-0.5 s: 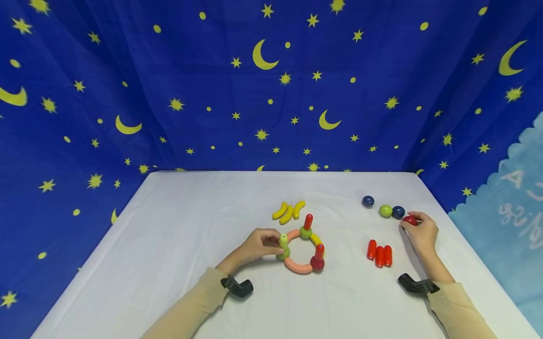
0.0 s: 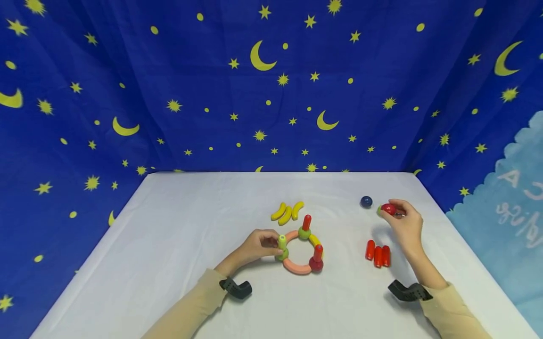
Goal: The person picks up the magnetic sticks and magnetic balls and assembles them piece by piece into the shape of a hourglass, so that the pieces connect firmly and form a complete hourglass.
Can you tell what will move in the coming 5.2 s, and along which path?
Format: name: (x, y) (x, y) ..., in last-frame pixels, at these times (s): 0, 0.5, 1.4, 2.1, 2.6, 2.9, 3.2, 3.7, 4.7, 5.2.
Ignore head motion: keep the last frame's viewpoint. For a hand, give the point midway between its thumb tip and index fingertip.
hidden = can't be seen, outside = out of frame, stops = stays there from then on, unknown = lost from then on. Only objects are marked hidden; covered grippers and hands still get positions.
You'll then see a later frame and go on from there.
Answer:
red magnetic ball: (388, 209) (348, 220) (316, 241) (311, 237) (303, 238) (300, 240) (298, 241) (298, 235) stops
left hand: (281, 250) (281, 250) (281, 249) (285, 248) (290, 251) (283, 243) (280, 228) (282, 230) (286, 241) (286, 241)
right hand: (384, 206) (343, 216) (312, 240) (309, 248) (306, 250) (304, 251) (302, 249) (303, 237) (306, 236) (349, 230)

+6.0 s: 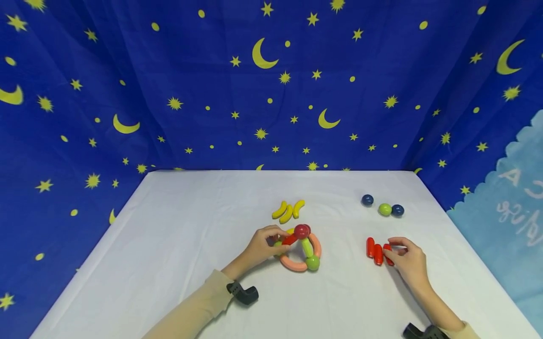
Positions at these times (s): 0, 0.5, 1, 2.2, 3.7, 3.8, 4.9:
red magnetic stick: (389, 254) (379, 232) (326, 212) (296, 215) stops
red magnetic stick: (378, 254) (378, 254) (378, 254) (378, 254) (380, 254) (380, 254) (335, 218)
right hand: (385, 246) (376, 225) (324, 204) (293, 209) (376, 248) (376, 247) (334, 209)

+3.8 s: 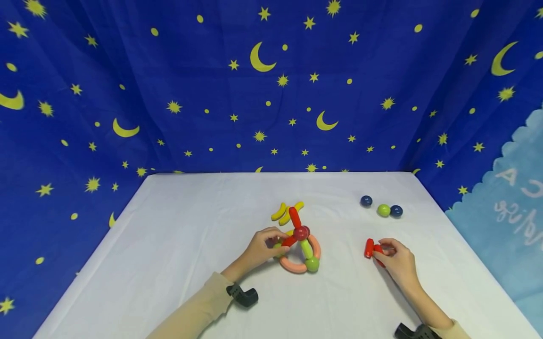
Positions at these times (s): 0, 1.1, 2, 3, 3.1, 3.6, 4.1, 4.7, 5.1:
red magnetic stick: (378, 254) (333, 218) (307, 219) stops
dark blue magnetic ball: (366, 202) (366, 202) (366, 202) hidden hidden (366, 198) (361, 202) (331, 193) (306, 191)
right hand: (375, 248) (333, 210) (306, 211) (352, 188) (355, 188) (358, 193) (357, 199) (328, 190) (304, 189)

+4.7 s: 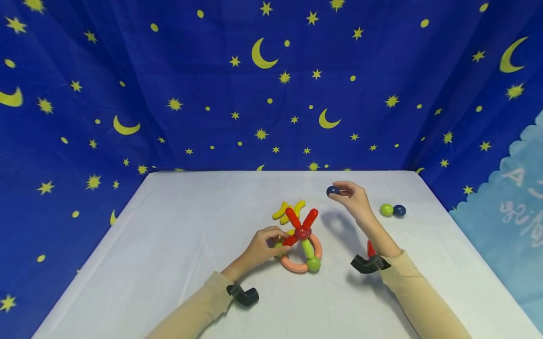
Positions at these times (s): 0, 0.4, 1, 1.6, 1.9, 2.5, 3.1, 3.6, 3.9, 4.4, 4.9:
dark blue magnetic ball: (333, 192) (308, 190) (287, 200) stops
lime green magnetic ball: (386, 210) (386, 210) (386, 210) (386, 210) (386, 210) (386, 210) (385, 210) (368, 209) (366, 206) (339, 192) (318, 200)
left hand: (288, 245) (288, 244) (289, 244) (286, 236) (280, 206) (286, 201) stops
right hand: (330, 189) (305, 188) (285, 197) (284, 199) (290, 193) (341, 188) (386, 201) (366, 206) (362, 204) (336, 188) (316, 199)

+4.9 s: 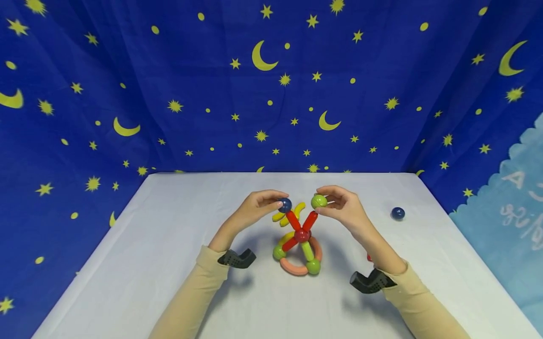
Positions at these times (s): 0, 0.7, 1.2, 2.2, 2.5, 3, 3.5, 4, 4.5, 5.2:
yellow curved magnetic stick: (299, 209) (299, 209) (299, 209) (301, 213) (306, 204) (302, 183) (299, 189) (299, 197) stops
right hand: (315, 201) (312, 203) (315, 191) (300, 210) (309, 200) (304, 183) (300, 189) (298, 196) (306, 197) (304, 197)

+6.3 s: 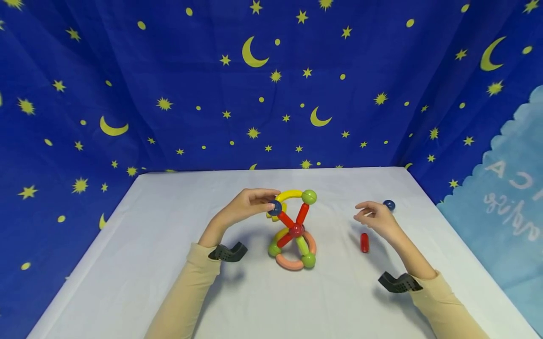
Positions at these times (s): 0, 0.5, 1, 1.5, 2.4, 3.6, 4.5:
red magnetic stick: (365, 243) (364, 243) (335, 224) (308, 220) (302, 226) stops
dark blue magnetic ball: (389, 204) (389, 204) (389, 204) (389, 204) (389, 204) (388, 205) (333, 198)
right hand: (354, 213) (357, 236) (334, 218) (308, 217) (315, 209) (383, 200) (330, 196)

